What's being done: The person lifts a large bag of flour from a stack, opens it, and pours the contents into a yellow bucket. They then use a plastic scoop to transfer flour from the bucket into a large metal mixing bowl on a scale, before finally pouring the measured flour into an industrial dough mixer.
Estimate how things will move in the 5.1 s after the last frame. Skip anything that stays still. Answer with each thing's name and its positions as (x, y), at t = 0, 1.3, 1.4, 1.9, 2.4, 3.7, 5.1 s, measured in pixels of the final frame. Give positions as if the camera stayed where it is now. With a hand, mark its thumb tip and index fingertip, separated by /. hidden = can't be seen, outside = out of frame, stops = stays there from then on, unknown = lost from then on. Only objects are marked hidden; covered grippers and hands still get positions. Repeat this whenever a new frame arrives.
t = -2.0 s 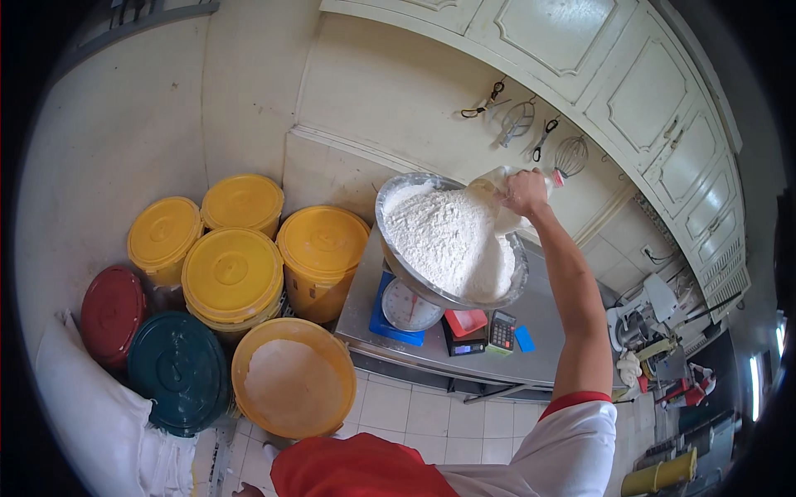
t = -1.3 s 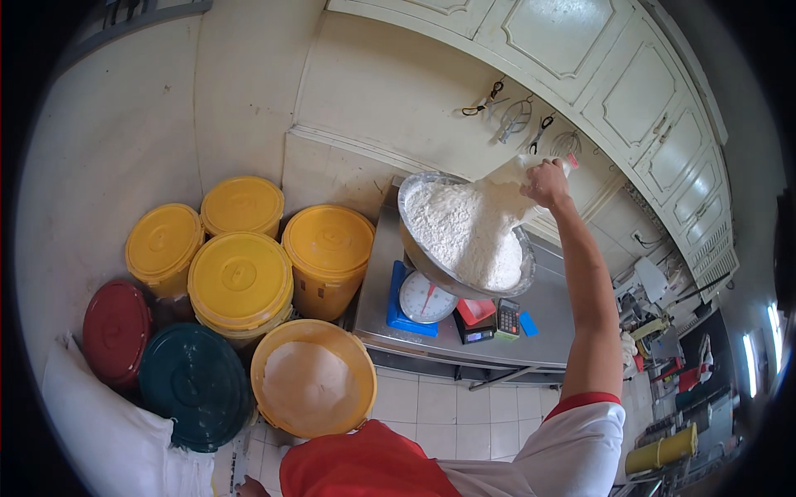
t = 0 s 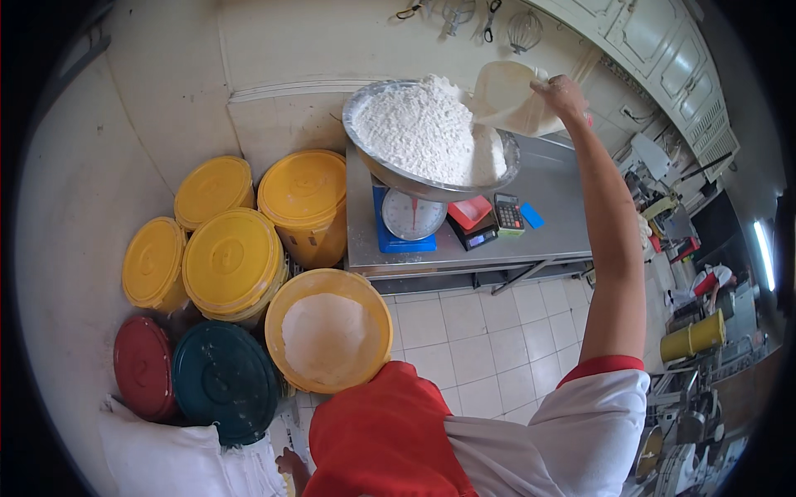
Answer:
translucent plastic jug scoop: (522, 99) (520, 99) (518, 98) (516, 88) (407, 163) (431, 305) hidden
large metal mixing bowl: (430, 140) (430, 140) (430, 140) (430, 140) (430, 140) (434, 138) (518, 198)
left hand: (285, 449)/(281, 459) (289, 436)/(277, 442) (289, 440)/(276, 446) (281, 446)/(277, 453) (274, 434)/(266, 436) (403, 174)/(389, 176) (521, 179)/(509, 168)
right hand: (532, 86)/(547, 93) (532, 93)/(544, 99) (530, 90)/(542, 95) (539, 80)/(550, 92) (469, 152)/(483, 161) (496, 277)/(493, 278) (568, 229)/(565, 229)

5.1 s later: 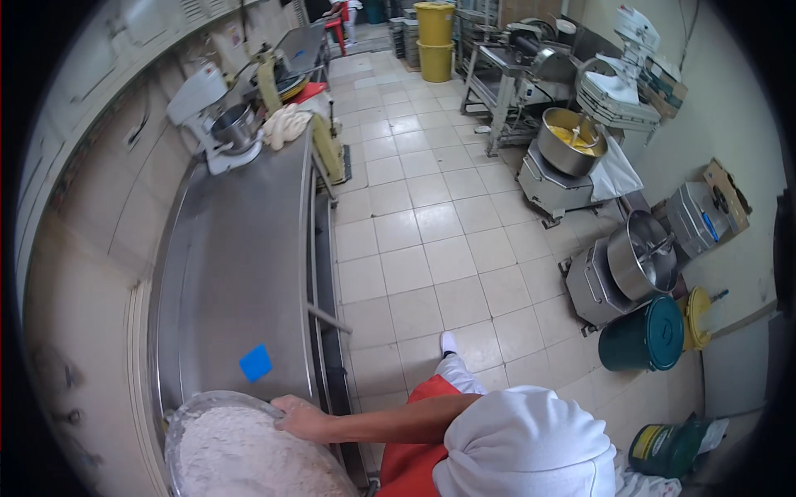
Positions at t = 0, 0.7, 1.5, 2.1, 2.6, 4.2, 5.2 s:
large metal mixing bowl: (249, 457) (455, 176) (552, 142) (558, 134) (562, 120) (562, 122) (572, 119)
left hand: (232, 485)/(222, 484) (394, 156)/(389, 159) (541, 112)/(538, 117) (538, 118)/(535, 126) (539, 110)/(540, 115) (526, 127)/(529, 132) (537, 120)/(536, 120)
right hand: (276, 422)/(274, 412) (517, 171)/(517, 171) (560, 161)/(566, 166) (556, 117)/(564, 124) (564, 103)/(568, 104) (579, 85)/(578, 85) (587, 89)/(585, 87)

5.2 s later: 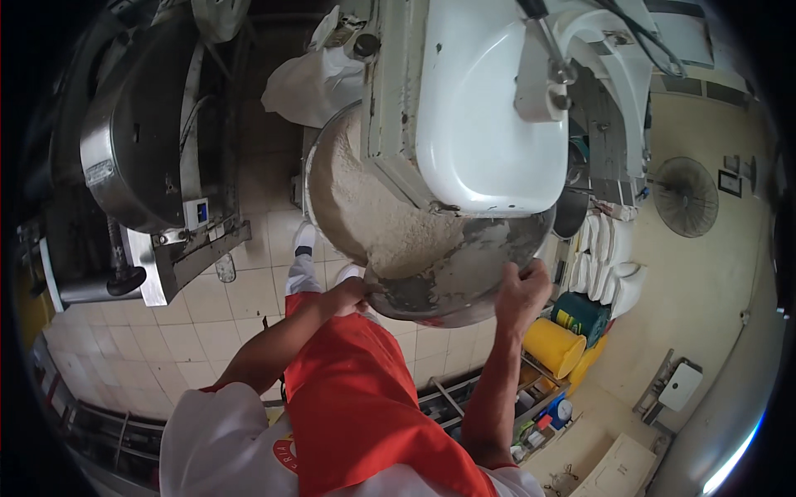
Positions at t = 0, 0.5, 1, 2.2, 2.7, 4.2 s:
large metal mixing bowl: (458, 261) (471, 257) (483, 263) (461, 257) (482, 276) (461, 471)
left hand: (381, 290)/(379, 293) (391, 275)/(394, 276) (351, 263)/(320, 266) (388, 265)/(385, 266) (410, 283)/(412, 284) (446, 307)/(436, 294)
right hand: (511, 268)/(517, 282) (525, 290)/(528, 299) (545, 292)/(549, 298) (513, 253)/(516, 273) (533, 292)/(535, 305) (441, 473)/(438, 469)

